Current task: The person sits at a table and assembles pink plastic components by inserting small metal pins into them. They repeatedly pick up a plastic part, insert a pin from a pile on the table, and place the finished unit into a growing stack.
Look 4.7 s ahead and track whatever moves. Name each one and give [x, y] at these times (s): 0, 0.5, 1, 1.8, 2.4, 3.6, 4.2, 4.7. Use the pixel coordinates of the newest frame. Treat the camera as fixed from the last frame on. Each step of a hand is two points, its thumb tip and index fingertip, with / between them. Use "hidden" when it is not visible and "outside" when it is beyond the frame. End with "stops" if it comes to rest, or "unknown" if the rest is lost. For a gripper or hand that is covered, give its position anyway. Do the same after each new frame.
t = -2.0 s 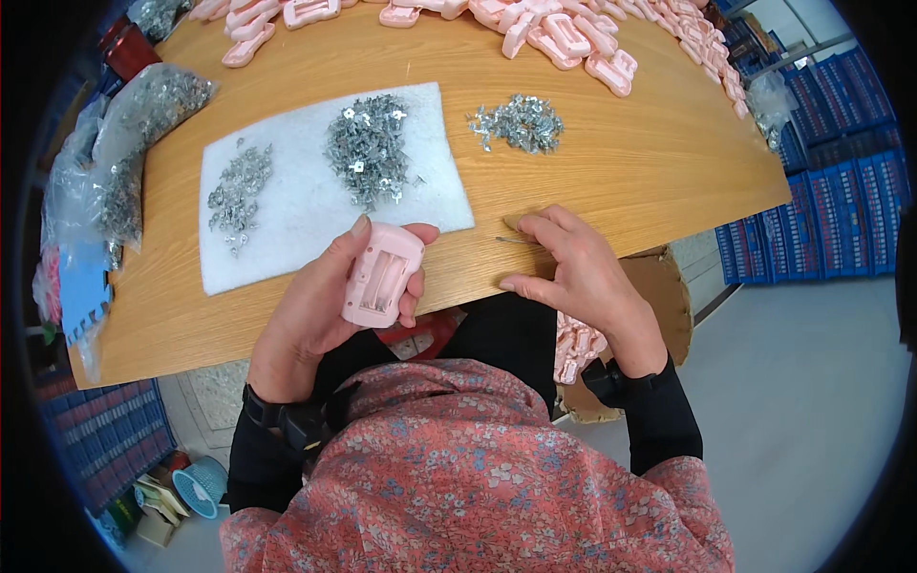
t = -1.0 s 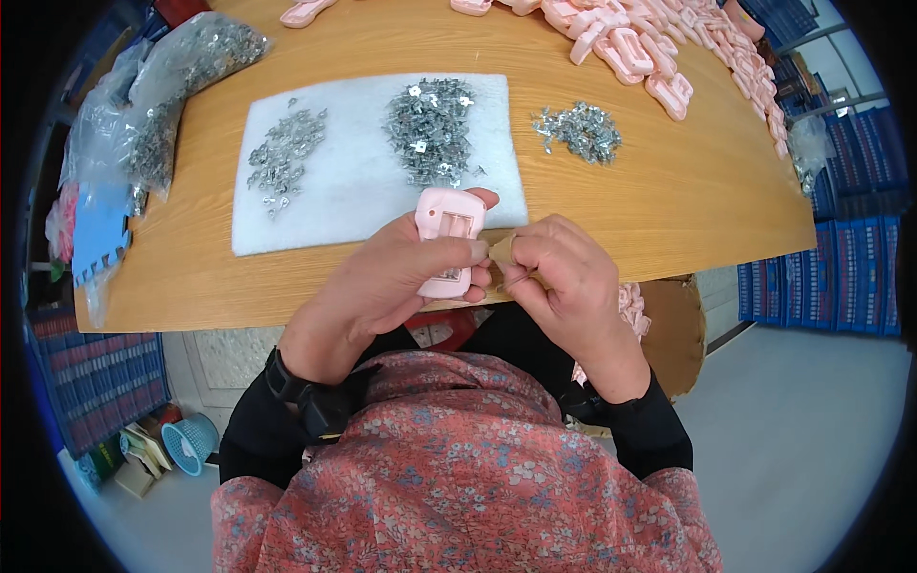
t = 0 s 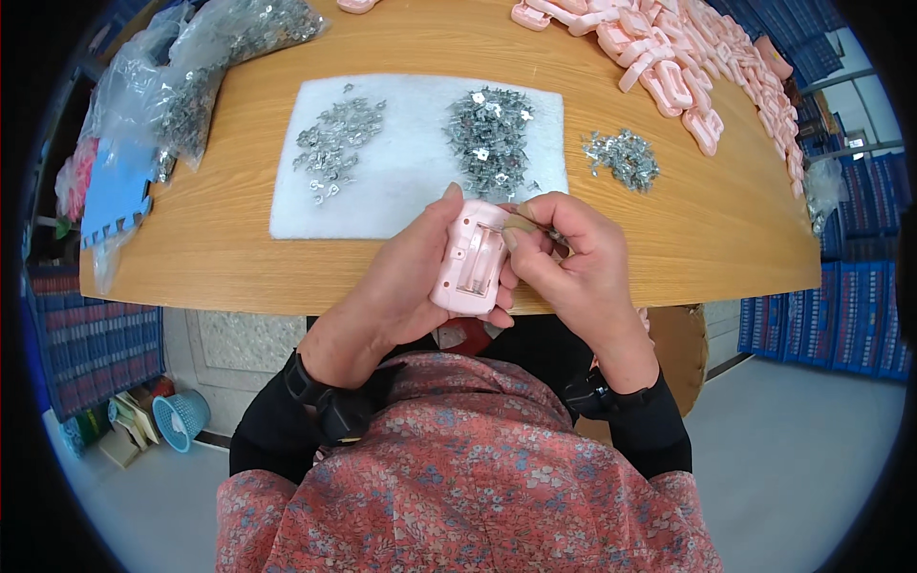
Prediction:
pink plastic battery casing: [471, 258] [471, 257] [480, 259] [500, 273] [471, 268] [492, 250] [341, 241] [352, 244]
small screwdriver: [542, 229] [546, 232] [516, 233] [555, 221] [559, 229] [574, 222] [508, 159] [387, 95]
left hand: [447, 189]/[518, 231] [449, 190]/[511, 230] [460, 191]/[520, 235] [503, 259]/[511, 221] [491, 225]/[519, 254] [487, 224]/[504, 198] [343, 218]/[383, 185] [361, 231]/[399, 196]
right hand: [512, 236]/[515, 229] [514, 238]/[523, 229] [520, 241]/[531, 231] [523, 243]/[522, 232] [517, 248]/[515, 232] [523, 253]/[517, 228] [483, 159]/[486, 147] [401, 106]/[404, 96]

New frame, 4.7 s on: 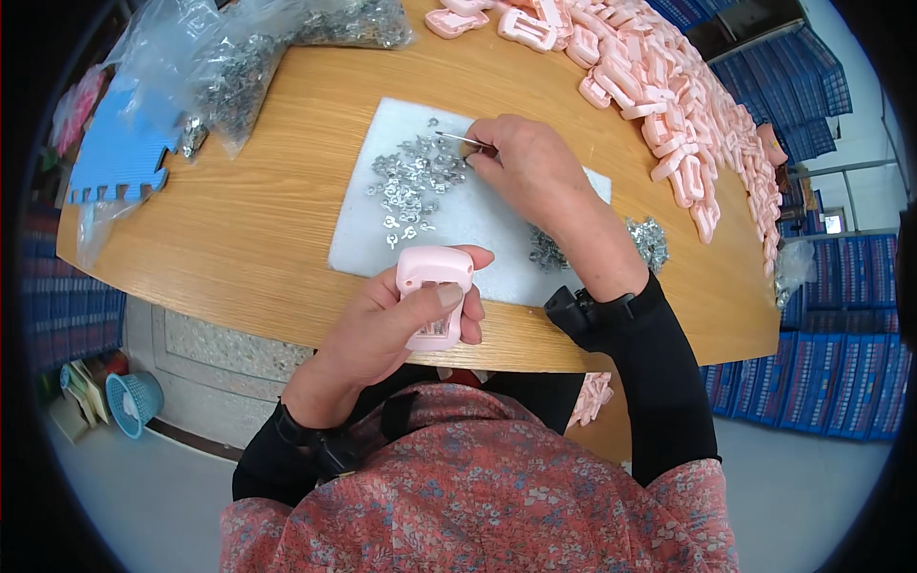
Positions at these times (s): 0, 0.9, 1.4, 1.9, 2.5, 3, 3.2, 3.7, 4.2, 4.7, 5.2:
pink plastic battery casing: [433, 297] [432, 284] [433, 281] [428, 283] [440, 286] [460, 293] [461, 293] [459, 293] [498, 317] [500, 325] [509, 331]
small screwdriver: [467, 140] [478, 155] [481, 178] [607, 266] [592, 256] [593, 253] [597, 253] [613, 256] [555, 290] [527, 310] [587, 292]
small metal battery contact: hidden hidden hidden hidden hidden hidden hidden [585, 267] [515, 282] [516, 294] [517, 304]
left hand: [454, 290]/[482, 257] [433, 262]/[476, 244] [403, 223]/[479, 237] [399, 227]/[475, 237] [411, 228]/[484, 241] [442, 234]/[503, 255] [440, 233]/[503, 254] [437, 234]/[501, 252] [485, 253]/[534, 298] [489, 262]/[534, 306] [502, 279]/[530, 282]
right hand: [480, 157]/[481, 146] [492, 174]/[493, 165] [499, 196]/[504, 187] [592, 275]/[599, 266] [590, 268]/[593, 259] [591, 265]/[596, 256] [596, 264]/[599, 264] [598, 269]/[597, 274] [525, 291]/[528, 282] [529, 299]/[538, 294] [538, 302]/[532, 296]

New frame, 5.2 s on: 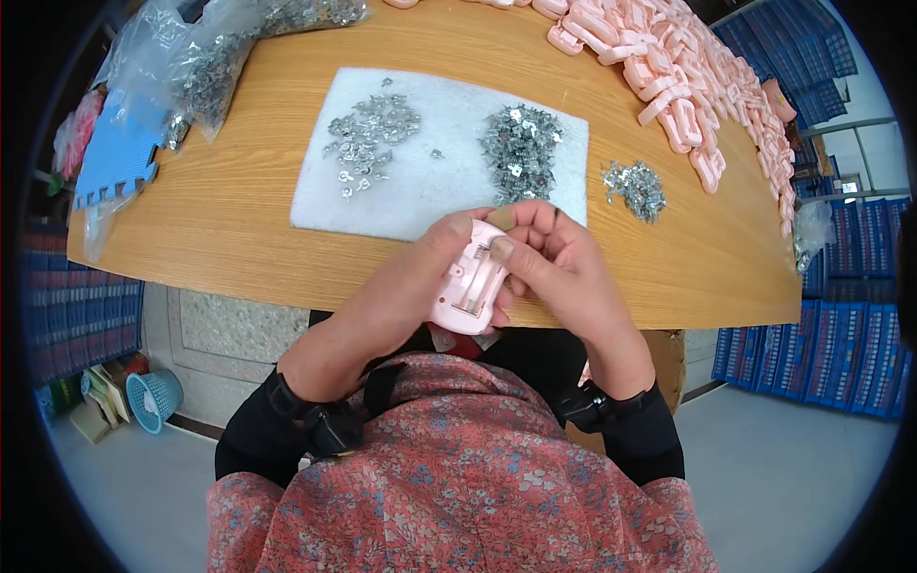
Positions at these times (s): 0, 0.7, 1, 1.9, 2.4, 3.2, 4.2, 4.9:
pink plastic battery casing: [473, 278] [440, 261] [447, 279] [649, 359] hidden hidden hidden hidden
small screwdriver: [553, 229] [549, 247] [547, 240] hidden hidden hidden hidden hidden
pink plastic battery casing: hidden hidden hidden hidden hidden hidden [657, 89] [600, 130]
bunch of pink plastic casings: hidden hidden hidden [711, 100] [669, 80] [622, 58] [581, 42] [546, 35]
left hand: [459, 222]/[499, 228] [465, 223]/[497, 235] [461, 239]/[498, 258] [619, 211]/[610, 209] [655, 122]/[670, 83] [571, 60]/[571, 27] [603, 83]/[612, 60] [550, 72]/[562, 63]
right hand: [496, 242]/[494, 238] [504, 255]/[502, 222] [493, 262]/[496, 256] [669, 368]/[667, 363] [693, 318]/[709, 305] [625, 123]/[649, 79] [691, 133]/[718, 119] [615, 99]/[623, 66]

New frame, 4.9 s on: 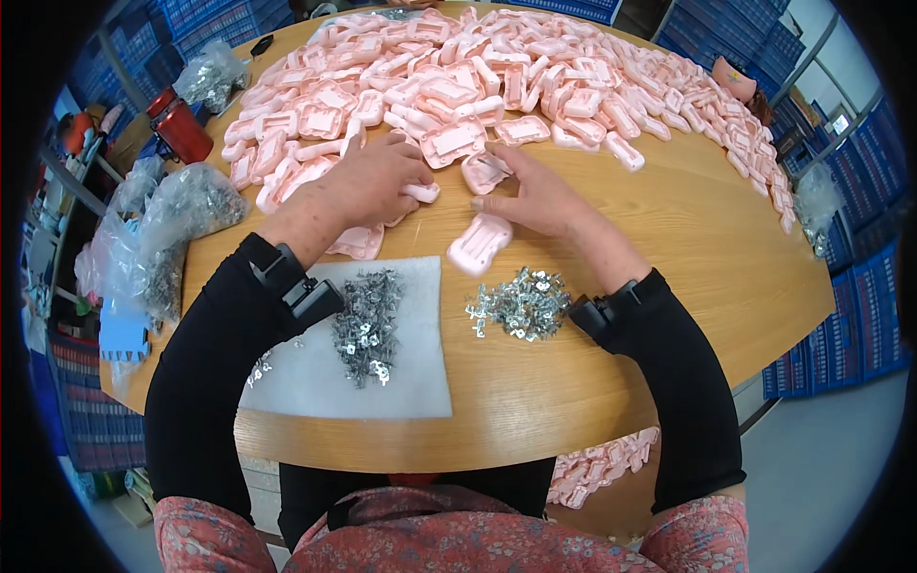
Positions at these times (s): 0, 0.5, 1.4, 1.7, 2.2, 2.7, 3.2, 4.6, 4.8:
small screwdriver: hidden [568, 210] hidden hidden hidden hidden hidden [446, 457] [441, 453]
pink plastic battery casing: [480, 244] [472, 257] [473, 245] [472, 241] [482, 229] [484, 228] [554, 238] [386, 437] [332, 421]
left hand: [406, 206]/[419, 188] [477, 247]/[457, 223] [457, 254]/[489, 219] [449, 240]/[486, 221] [479, 231]/[491, 212] [470, 215]/[497, 208] [496, 166]/[492, 139] [358, 450]/[400, 387] [321, 427]/[363, 394]
right hand: [481, 203]/[496, 152] [561, 240]/[568, 217] [633, 412]/[635, 392] [634, 425]/[635, 405] [624, 437]/[626, 420] [622, 446]/[626, 435] [616, 440]/[620, 424] [434, 464]/[420, 461] [491, 374]/[495, 364]

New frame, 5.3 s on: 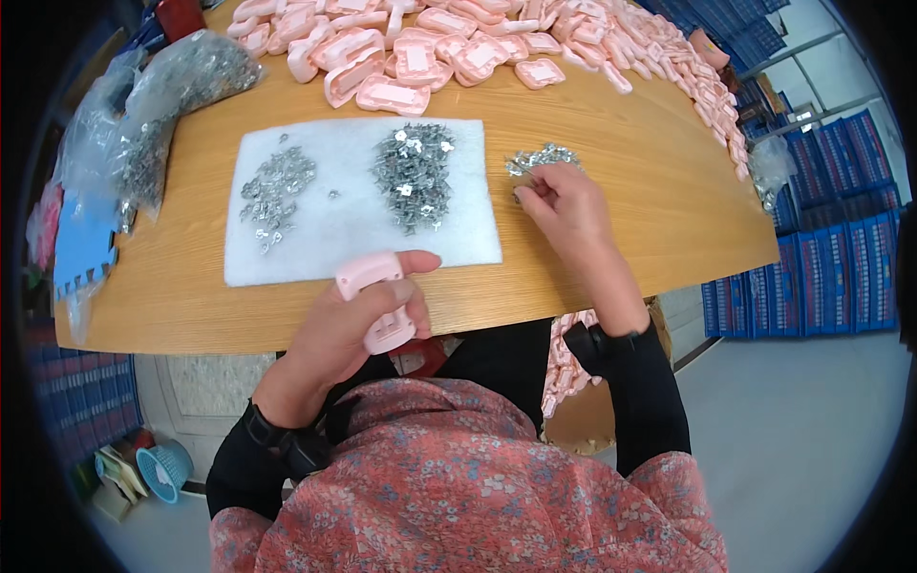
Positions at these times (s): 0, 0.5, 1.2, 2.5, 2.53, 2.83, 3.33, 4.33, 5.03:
small screwdriver: [504, 275] [492, 263] [495, 229] [497, 271] [496, 270] [500, 260] [519, 246] [417, 342] [448, 254]
pink plastic battery casing: [375, 302] [415, 270] [407, 259] [425, 296] [427, 298] [439, 309] [451, 310] [379, 279] [410, 340]
small metal battery contact: hidden [471, 261] [456, 256] [433, 266] [436, 268] [444, 286] hidden hidden hidden
left hand: [409, 285]/[433, 262] [460, 279]/[465, 236] [450, 258]/[454, 222] [402, 227]/[462, 258] [405, 228]/[462, 259] [413, 235]/[452, 256] [436, 290]/[457, 264] [385, 231]/[421, 235] [425, 322]/[456, 298]
right hand: [523, 194]/[532, 191] [481, 272]/[491, 258] [470, 261]/[465, 266] [459, 274]/[458, 253] [460, 272]/[459, 251] [459, 280]/[459, 268] [481, 269]/[473, 264] [435, 321]/[418, 287] [447, 327]/[439, 299]

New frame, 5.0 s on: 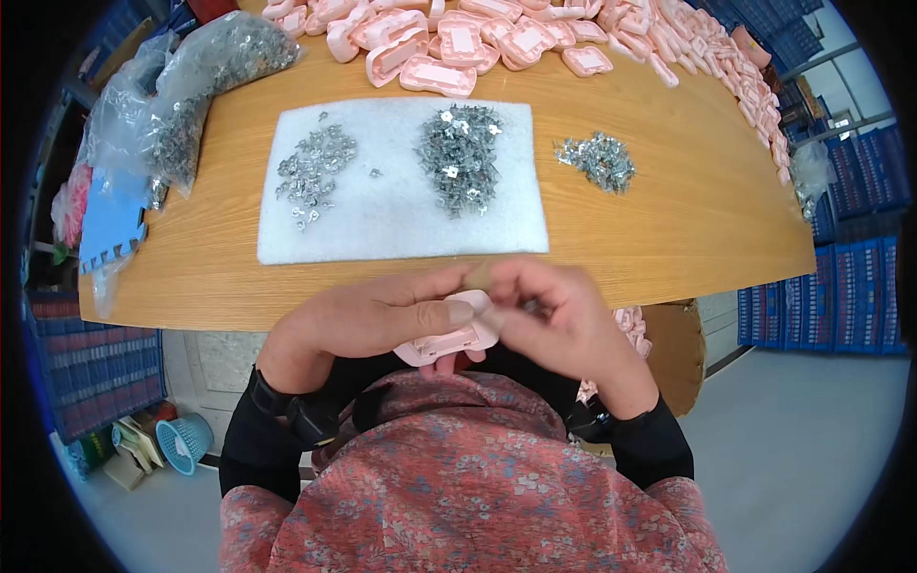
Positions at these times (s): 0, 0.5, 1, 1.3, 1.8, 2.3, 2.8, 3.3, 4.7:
small screwdriver: [492, 241] [510, 194] [510, 206] [517, 203] [547, 219] [536, 238] [532, 240] [526, 251] [527, 240]
pink plastic battery casing: [447, 328] [424, 303] [430, 268] [429, 269] [456, 234] [448, 226] [462, 235] [458, 274] [475, 295]
small metal battery contact: hidden hidden hidden hidden [500, 225] [492, 235] [497, 253] [492, 252] [486, 270]
left hand: [466, 311]/[499, 287] [433, 276]/[473, 271] [457, 256]/[466, 221] [458, 259]/[466, 226] [496, 237]/[484, 183] [487, 241]/[476, 190] [490, 256]/[488, 201] [435, 208]/[503, 225] [469, 232]/[513, 265]
right hand: [488, 317]/[482, 287] [501, 213]/[512, 202] [509, 221]/[515, 210] [520, 219]/[525, 200] [505, 232]/[526, 241] [498, 243]/[514, 249] [509, 259]/[511, 252] [501, 261]/[509, 252] [504, 264]/[494, 254]

